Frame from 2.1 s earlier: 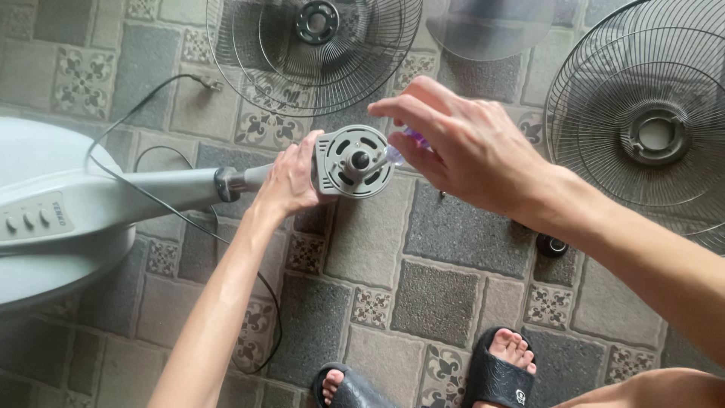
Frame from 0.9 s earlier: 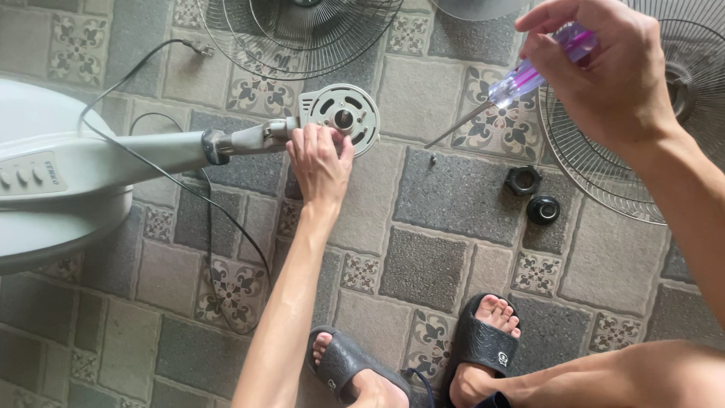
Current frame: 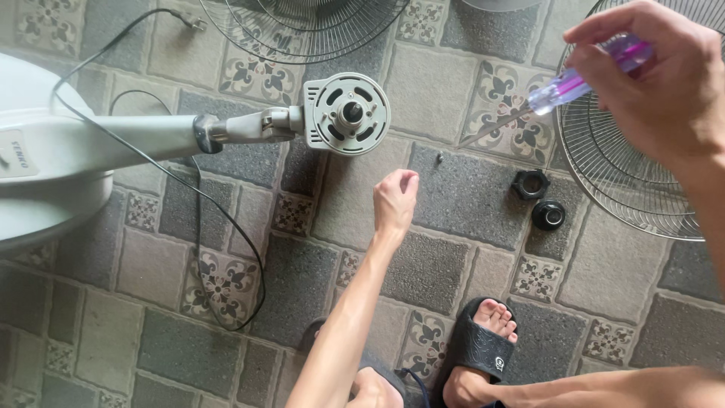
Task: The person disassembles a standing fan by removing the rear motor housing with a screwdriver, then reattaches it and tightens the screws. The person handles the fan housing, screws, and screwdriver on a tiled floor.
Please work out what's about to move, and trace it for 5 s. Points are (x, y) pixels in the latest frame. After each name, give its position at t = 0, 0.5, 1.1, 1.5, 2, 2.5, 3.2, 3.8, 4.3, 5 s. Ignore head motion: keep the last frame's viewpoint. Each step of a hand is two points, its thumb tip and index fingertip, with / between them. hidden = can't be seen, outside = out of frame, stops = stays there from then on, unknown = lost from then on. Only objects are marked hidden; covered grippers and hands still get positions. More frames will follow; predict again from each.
purple-handled screwdriver: (549, 96) (532, 90) (532, 91) (534, 94) (570, 104) (567, 103) (580, 89) (582, 92) (501, 67) (414, 81)
small metal screw: (410, 173) (416, 178) (424, 184) stops
left hand: (412, 175)/(414, 175) (417, 190)/(416, 177) (380, 174)/(341, 137) (384, 165)/(355, 151) (376, 172)/(357, 150) (366, 158)/(345, 149) (356, 165)/(350, 150) (353, 156)/(350, 155) (338, 189)/(309, 171) (305, 175)/(309, 87)
right hand: (585, 46)/(580, 40) (560, 45)/(556, 46) (567, 38)/(559, 39) (567, 42)/(561, 42) (607, 70)/(588, 53) (607, 72)/(581, 72) (645, 45)/(619, 21) (638, 33)/(635, 20) (571, 6)/(564, 7) (447, 29)/(451, 27)

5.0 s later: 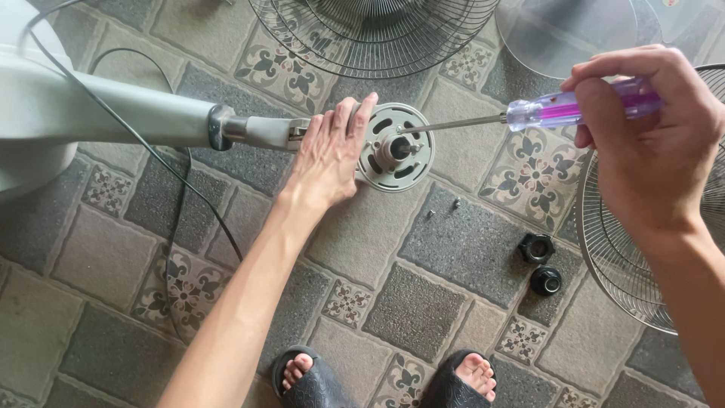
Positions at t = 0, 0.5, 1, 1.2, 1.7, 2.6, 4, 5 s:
purple-handled screwdriver: (529, 114) (528, 111) (532, 112) (533, 111) (537, 110) (539, 107) (478, 93) (483, 99)
left hand: (329, 175)/(369, 90) (338, 174)/(375, 94) (340, 167)/(376, 91) (339, 166)/(376, 89) (339, 166)/(376, 89) (339, 168)/(374, 87) (337, 156)/(369, 86) (338, 155)/(369, 85)
right hand: (586, 79)/(589, 78) (587, 75)/(591, 77) (593, 74)/(596, 73) (594, 76)/(598, 79) (602, 75)/(602, 75) (602, 69)/(601, 68) (505, 52)/(496, 24) (514, 38)/(504, 31)

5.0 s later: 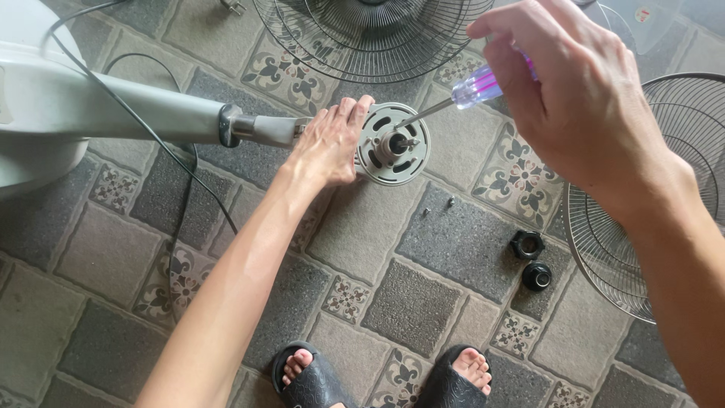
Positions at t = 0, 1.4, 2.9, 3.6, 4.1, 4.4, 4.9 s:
purple-handled screwdriver: (470, 91) (495, 86) (472, 97) (484, 80) (493, 97) stops
right hand: (494, 37)/(486, 33) (500, 69)/(485, 19) (489, 104)/(485, 51) (505, 86)/(493, 42) (526, 93)/(495, 46) (519, 88)/(497, 52) (510, 88)/(499, 43)

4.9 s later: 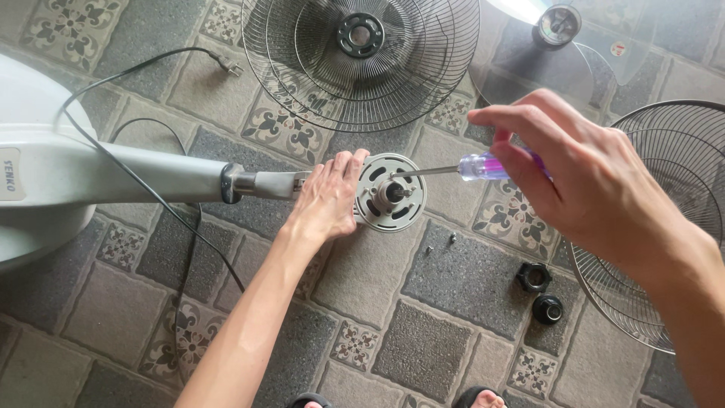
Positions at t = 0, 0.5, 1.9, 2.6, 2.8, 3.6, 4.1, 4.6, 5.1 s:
purple-handled screwdriver: (475, 168) (491, 156) (538, 142) (495, 155) (475, 162) (488, 154) (641, 183) (665, 181) (580, 202)
small metal screw: (392, 175) (392, 175) (392, 175) (392, 175) (392, 175) (392, 175) (392, 175) (386, 172) (494, 209)
left hand: (334, 213)/(362, 150) (335, 212)/(363, 150) (340, 211)/(366, 152) (338, 216)/(364, 154) (338, 216)/(365, 154) (340, 214)/(366, 151) (357, 188)/(380, 150) (382, 171)/(382, 173) (486, 208)/(482, 212)
right hand: (491, 155)/(476, 117) (508, 146)/(483, 107) (492, 151)/(489, 96) (492, 153)/(479, 101) (499, 163)/(488, 108) (560, 115)/(542, 105) (673, 158)/(662, 145) (672, 167)/(659, 154) (569, 181)/(566, 161)

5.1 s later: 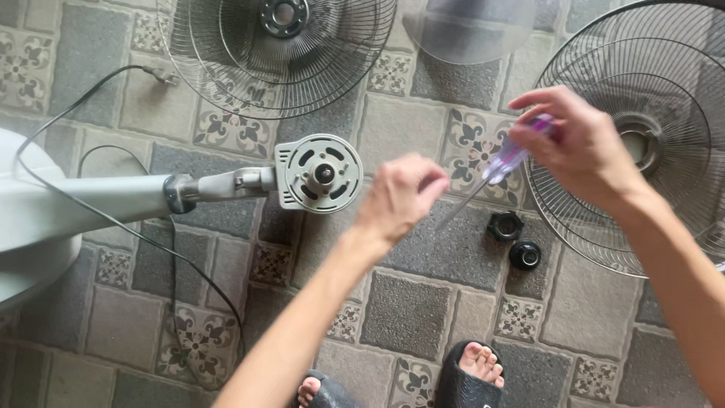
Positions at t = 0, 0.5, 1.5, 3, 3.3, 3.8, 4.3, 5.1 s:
purple-handled screwdriver: (498, 169) (448, 246) (451, 202) (449, 196) stops
small metal screw: (444, 178) (411, 195) (407, 201) hidden hidden hidden hidden (413, 201)
left hand: (436, 178)/(435, 182) (411, 195)/(409, 196) (407, 207)/(402, 207) (299, 136)/(292, 146) (300, 140)/(293, 147) (284, 172)/(284, 191) (288, 170)/(286, 193) (293, 130)/(281, 143)
right hand: (518, 133)/(514, 110) (443, 213)/(451, 205) (439, 163)/(451, 153) (357, 123)/(359, 133) (355, 125)/(359, 135) (301, 108)/(318, 122) (305, 108)/(318, 124) (378, 157)/(376, 171)

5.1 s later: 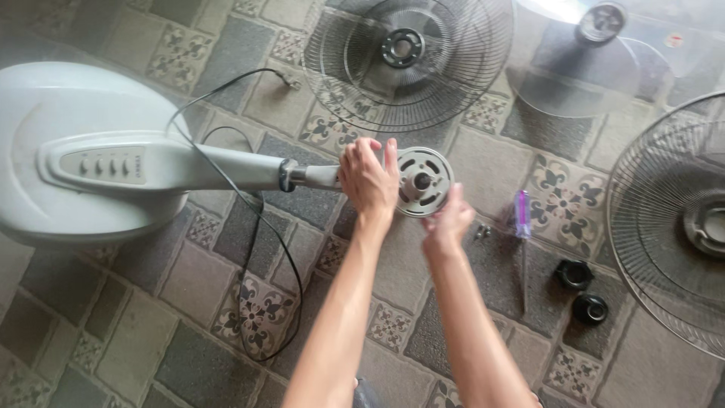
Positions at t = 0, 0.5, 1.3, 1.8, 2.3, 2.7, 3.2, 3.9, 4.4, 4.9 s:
left hand: (393, 142)/(378, 153) (400, 136)/(390, 150) (398, 136)/(391, 149) (408, 130)/(392, 149) (403, 131)/(396, 151) (404, 131)/(398, 149) (381, 182)/(370, 192) (385, 201)/(374, 213) (389, 200)/(377, 212) (398, 148)/(383, 157)
right hand: (461, 183)/(454, 197) (409, 204)/(413, 210) (389, 195)/(377, 190) (461, 209)/(452, 212) (456, 156)/(451, 171) (457, 157)/(451, 168) (410, 132)/(421, 146) (388, 139)/(396, 152) (391, 140)/(398, 151) (462, 192)/(460, 203)

